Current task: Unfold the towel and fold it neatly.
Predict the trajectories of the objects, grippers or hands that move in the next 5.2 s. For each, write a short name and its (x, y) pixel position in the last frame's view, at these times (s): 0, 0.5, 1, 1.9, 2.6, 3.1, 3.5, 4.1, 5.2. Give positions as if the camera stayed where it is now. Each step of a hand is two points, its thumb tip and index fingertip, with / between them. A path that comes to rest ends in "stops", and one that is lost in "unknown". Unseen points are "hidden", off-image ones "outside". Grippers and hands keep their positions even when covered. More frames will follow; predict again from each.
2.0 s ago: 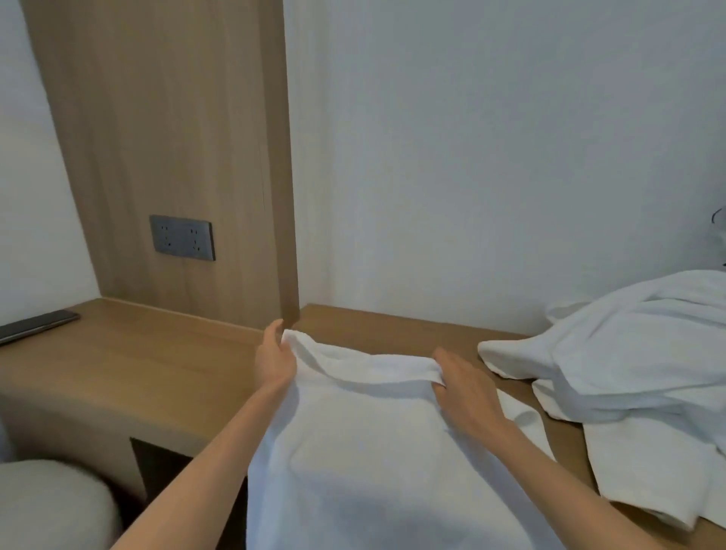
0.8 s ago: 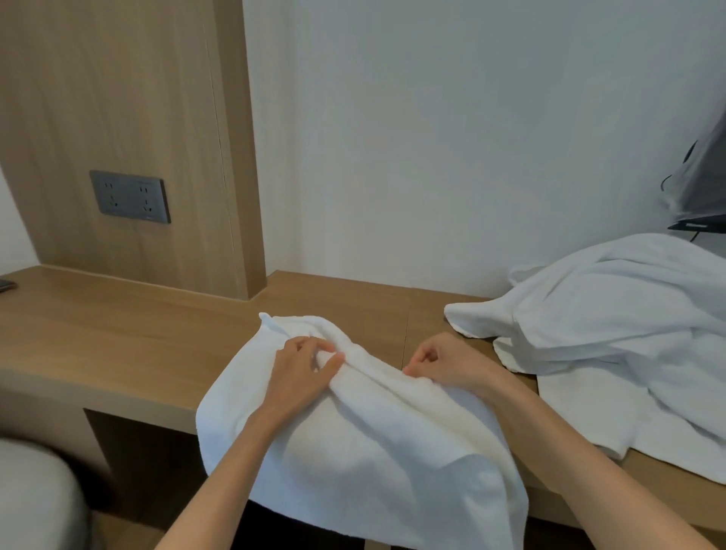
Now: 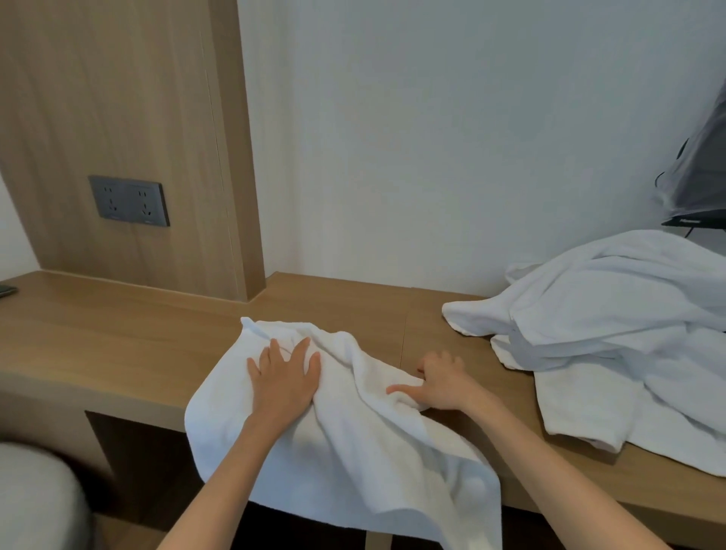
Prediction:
white hand towel: (340, 437) (361, 418) (341, 422) (358, 425) (363, 417) (355, 419) (353, 411) (338, 359) (310, 421)
left hand: (313, 353)/(306, 335) (303, 323)/(299, 312) (301, 365)/(296, 326) (319, 362)/(285, 329) (293, 331)/(294, 325) (276, 323)/(247, 322) (256, 318)/(252, 321) (142, 186)/(149, 200) (23, 202)/(38, 224)
right hand: (385, 389)/(420, 389) (451, 306)/(444, 278) (344, 538)/(319, 480) (451, 362)/(460, 344) (435, 333)/(444, 342) (429, 338)/(432, 333) (436, 329)/(439, 328) (493, 193)/(493, 189) (516, 204)/(513, 210)

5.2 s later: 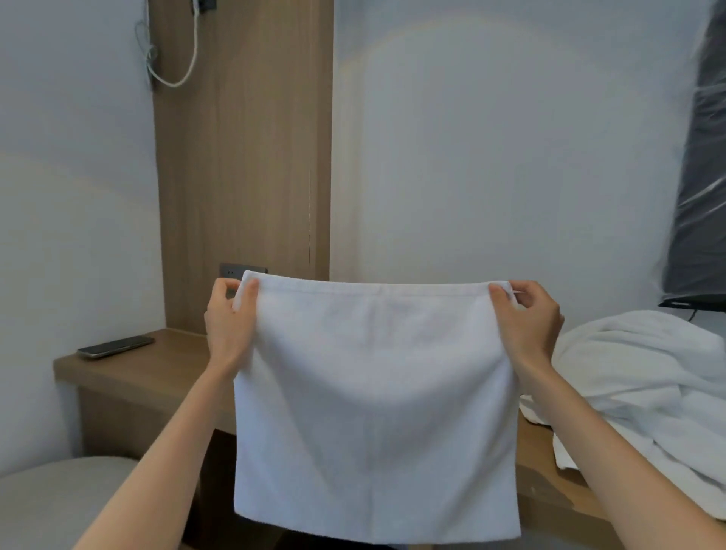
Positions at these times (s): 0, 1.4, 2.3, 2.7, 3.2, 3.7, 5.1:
white hand towel: (377, 408) (392, 423) (390, 419) (392, 422) (388, 418) (392, 418) (400, 394)
left hand: (251, 278)/(249, 289) (326, 346)/(318, 356) (385, 366)/(383, 356) (344, 364)/(336, 354) (374, 388)/(366, 374) (330, 387)/(321, 376) (391, 402)/(381, 385)
right hand: (500, 284)/(499, 288) (457, 357)/(459, 359) (408, 366)/(405, 358) (442, 368)/(451, 361) (394, 395)/(394, 382) (450, 400)/(459, 389) (404, 402)/(407, 388)

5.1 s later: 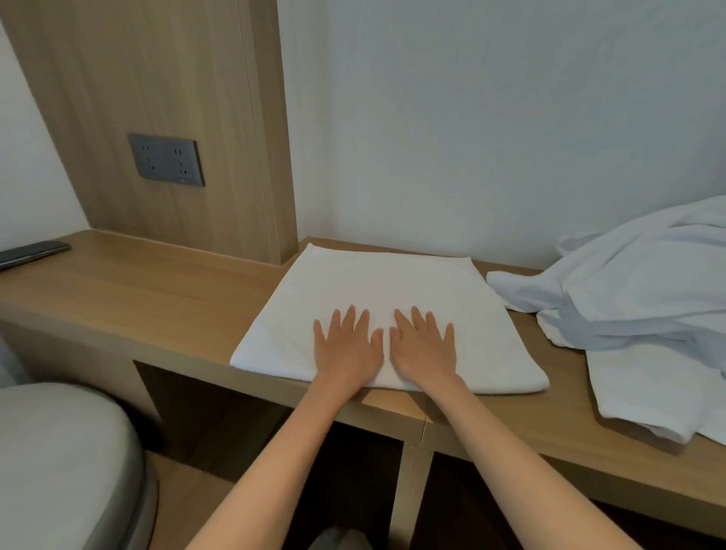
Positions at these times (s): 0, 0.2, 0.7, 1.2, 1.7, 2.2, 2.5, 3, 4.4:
white hand towel: (388, 315) (387, 316) (386, 322) (387, 321) (386, 354) (395, 389) (395, 378) (393, 375) (376, 270)
left hand: (377, 327)/(364, 304) (349, 331)/(339, 308) (291, 360)/(291, 326) (248, 372)/(271, 347) (194, 288)/(205, 288) (260, 315)/(245, 341) (265, 298)/(257, 319) (281, 302)/(257, 324) (178, 164)/(179, 213)
right hand: (394, 326)/(398, 306) (415, 337)/(420, 314) (472, 369)/(463, 336) (517, 381)/(487, 364) (592, 297)/(582, 306) (528, 336)/(530, 354) (529, 324)/(536, 313) (528, 329)/(524, 344) (557, 186)/(552, 208)

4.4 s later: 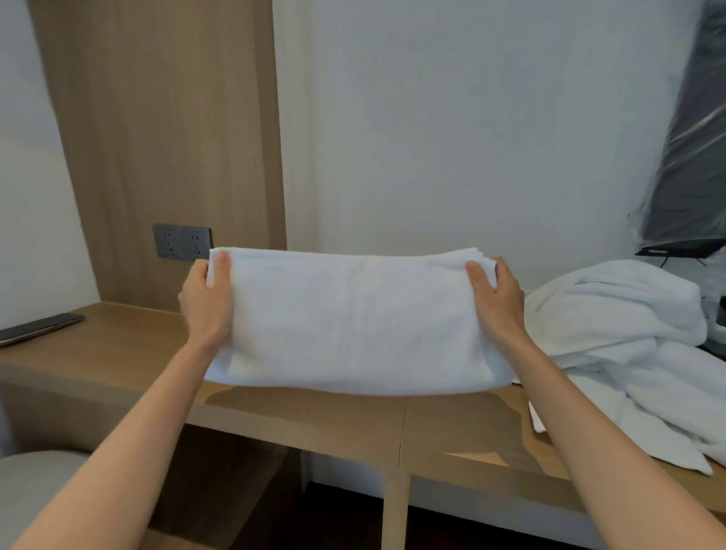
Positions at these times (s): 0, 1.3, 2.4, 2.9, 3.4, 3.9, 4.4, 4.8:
white hand towel: (356, 322) (353, 381) (348, 378) (347, 383) (347, 381) (349, 381) (339, 385) (358, 386)
left hand: (220, 254)/(217, 287) (264, 335)/(248, 336) (294, 360)/(276, 339) (315, 358)/(308, 343) (280, 358)/(273, 346) (307, 353)/(312, 345) (283, 364)/(276, 380) (337, 394)/(333, 379)
right hand: (473, 261)/(474, 275) (432, 339)/(442, 333) (394, 364)/(401, 346) (364, 358)/(365, 345) (415, 353)/(418, 347) (340, 392)/(340, 387) (374, 385)/(360, 372) (361, 377)/(353, 361)

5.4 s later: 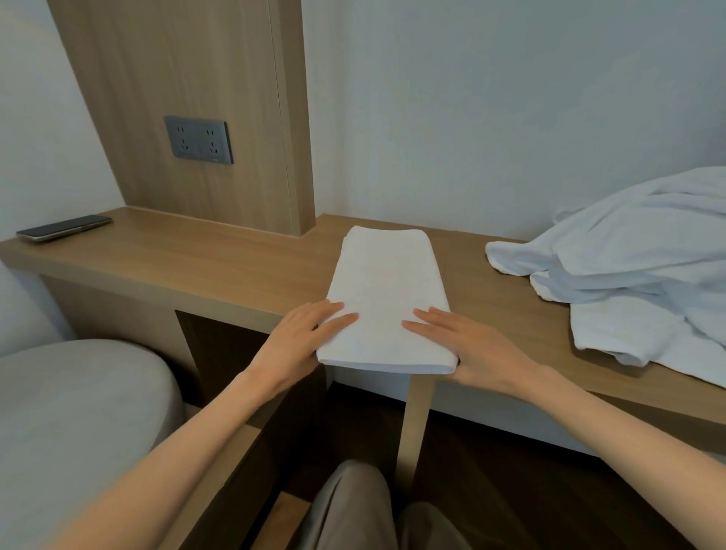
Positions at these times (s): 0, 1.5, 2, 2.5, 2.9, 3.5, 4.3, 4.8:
white hand towel: (387, 297) (386, 281) (385, 282) (384, 280) (389, 282) (386, 287) (410, 304) (411, 302)
left hand: (329, 356)/(353, 312) (350, 241)/(341, 250) (348, 242)/(333, 252) (375, 257)/(370, 248) (376, 260)/(371, 247) (348, 257)/(345, 267) (390, 271)/(393, 261) (373, 280)/(366, 260)
right hand: (428, 367)/(403, 318) (426, 248)/(428, 256) (425, 246)/(440, 246) (386, 262)/(389, 249) (405, 263)/(409, 250) (397, 274)/(394, 279) (413, 277)/(413, 262) (436, 280)/(462, 256)

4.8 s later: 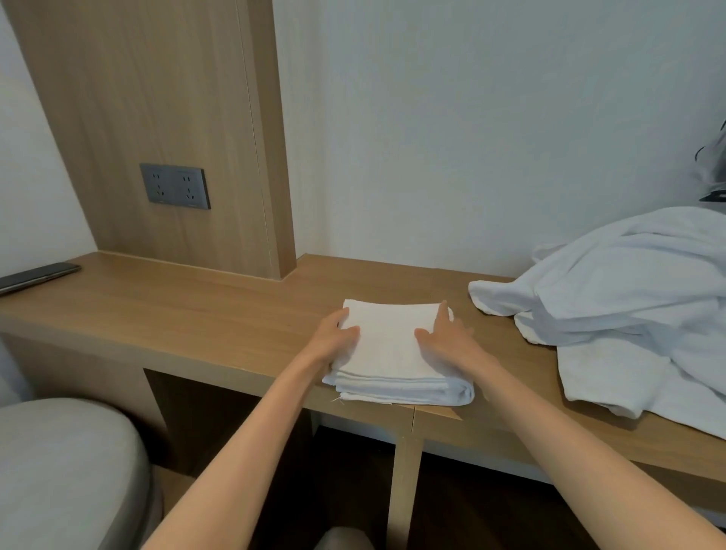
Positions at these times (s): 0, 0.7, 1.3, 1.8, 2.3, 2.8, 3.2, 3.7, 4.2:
white hand towel: (395, 352) (407, 363) (397, 336) (391, 353) (399, 356) (403, 333) (377, 351) (373, 350) (371, 350)
left hand: (354, 330)/(347, 307) (362, 342)/(353, 319) (357, 311)/(371, 317) (333, 317)/(347, 316) (347, 328)/(337, 317) (292, 322)/(287, 302) (305, 320)/(302, 295) (312, 338)/(299, 317) (269, 352)/(239, 353)
right hand: (420, 328)/(445, 301) (426, 332)/(457, 321) (419, 299)/(449, 246) (413, 327)/(425, 293) (371, 370)/(367, 350) (473, 283)/(477, 265) (442, 344)/(436, 319) (417, 338)/(425, 319) (444, 328)/(468, 315)

